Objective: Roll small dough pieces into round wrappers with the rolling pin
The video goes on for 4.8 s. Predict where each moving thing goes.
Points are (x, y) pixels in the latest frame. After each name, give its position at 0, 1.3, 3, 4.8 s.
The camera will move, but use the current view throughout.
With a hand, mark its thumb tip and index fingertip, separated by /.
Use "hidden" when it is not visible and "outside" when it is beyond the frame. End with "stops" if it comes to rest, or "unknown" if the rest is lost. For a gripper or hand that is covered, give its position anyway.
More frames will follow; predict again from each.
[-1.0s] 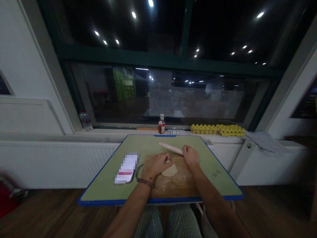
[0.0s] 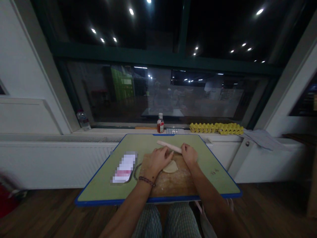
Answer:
wooden rolling pin: (173, 148) (168, 157) (174, 160) (171, 158)
left hand: (172, 154)/(169, 155) (158, 150)/(156, 146) (161, 153)/(161, 148) (161, 149)/(159, 149)
right hand: (184, 145)/(183, 149) (174, 151)/(175, 152) (165, 154)/(165, 148) (163, 146)/(164, 144)

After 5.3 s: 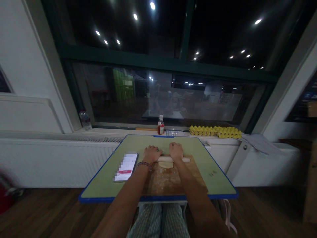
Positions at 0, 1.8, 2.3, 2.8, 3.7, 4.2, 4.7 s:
wooden rolling pin: (170, 159) (169, 163) (171, 163) (172, 165) (171, 167) (171, 162) (170, 160)
left hand: (161, 151)/(158, 151) (164, 158)/(163, 153) (164, 159)/(164, 153) (167, 159)/(167, 152) (168, 162)/(169, 156) (166, 154)/(166, 150) (158, 151)/(159, 146)

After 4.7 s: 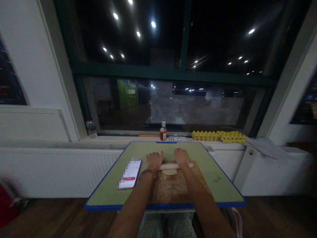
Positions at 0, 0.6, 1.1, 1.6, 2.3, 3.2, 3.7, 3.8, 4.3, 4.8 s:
left hand: (161, 157)/(162, 152) (162, 153)/(160, 158) (163, 155)/(161, 159) (163, 155)/(160, 160) (162, 156)/(160, 159) (163, 156)/(160, 159) (163, 155)/(160, 145) (163, 155)/(160, 144) (163, 155)/(161, 144) (164, 154)/(162, 148)

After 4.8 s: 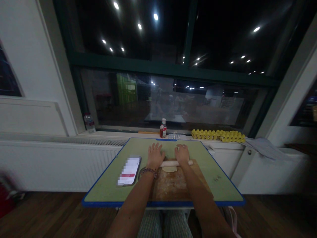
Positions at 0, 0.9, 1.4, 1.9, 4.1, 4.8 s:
left hand: (164, 152)/(162, 146) (165, 152)/(161, 150) (163, 149)/(160, 148) (163, 147)/(160, 147) (166, 160)/(164, 157) (165, 158)/(161, 153)
right hand: (177, 148)/(177, 146) (172, 149)/(170, 149) (174, 146)/(171, 148) (179, 145)/(178, 147) (175, 156)/(179, 152) (176, 154)/(182, 150)

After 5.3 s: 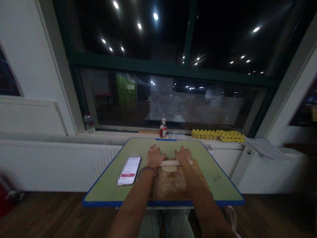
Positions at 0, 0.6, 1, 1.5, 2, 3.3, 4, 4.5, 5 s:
right hand: (176, 151)/(182, 148) (178, 147)/(179, 147) (178, 147)/(178, 148) (178, 147)/(178, 148) (177, 147)/(178, 149) (173, 156)/(177, 153) unknown

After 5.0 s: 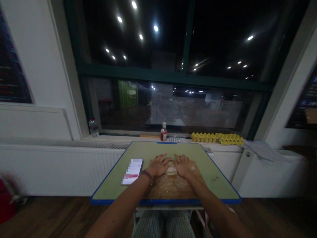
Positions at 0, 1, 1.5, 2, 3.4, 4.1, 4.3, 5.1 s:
left hand: (169, 164)/(170, 159) (169, 164)/(172, 159) (164, 156)/(162, 150) (162, 154)/(158, 156) (162, 154)/(160, 157) (162, 153)/(161, 157) stops
right hand: (176, 163)/(173, 159) (176, 164)/(173, 159) (174, 155)/(176, 155) (175, 155)/(178, 155) (176, 154)/(177, 156) (176, 154)/(176, 156) (176, 151)/(177, 157) unknown

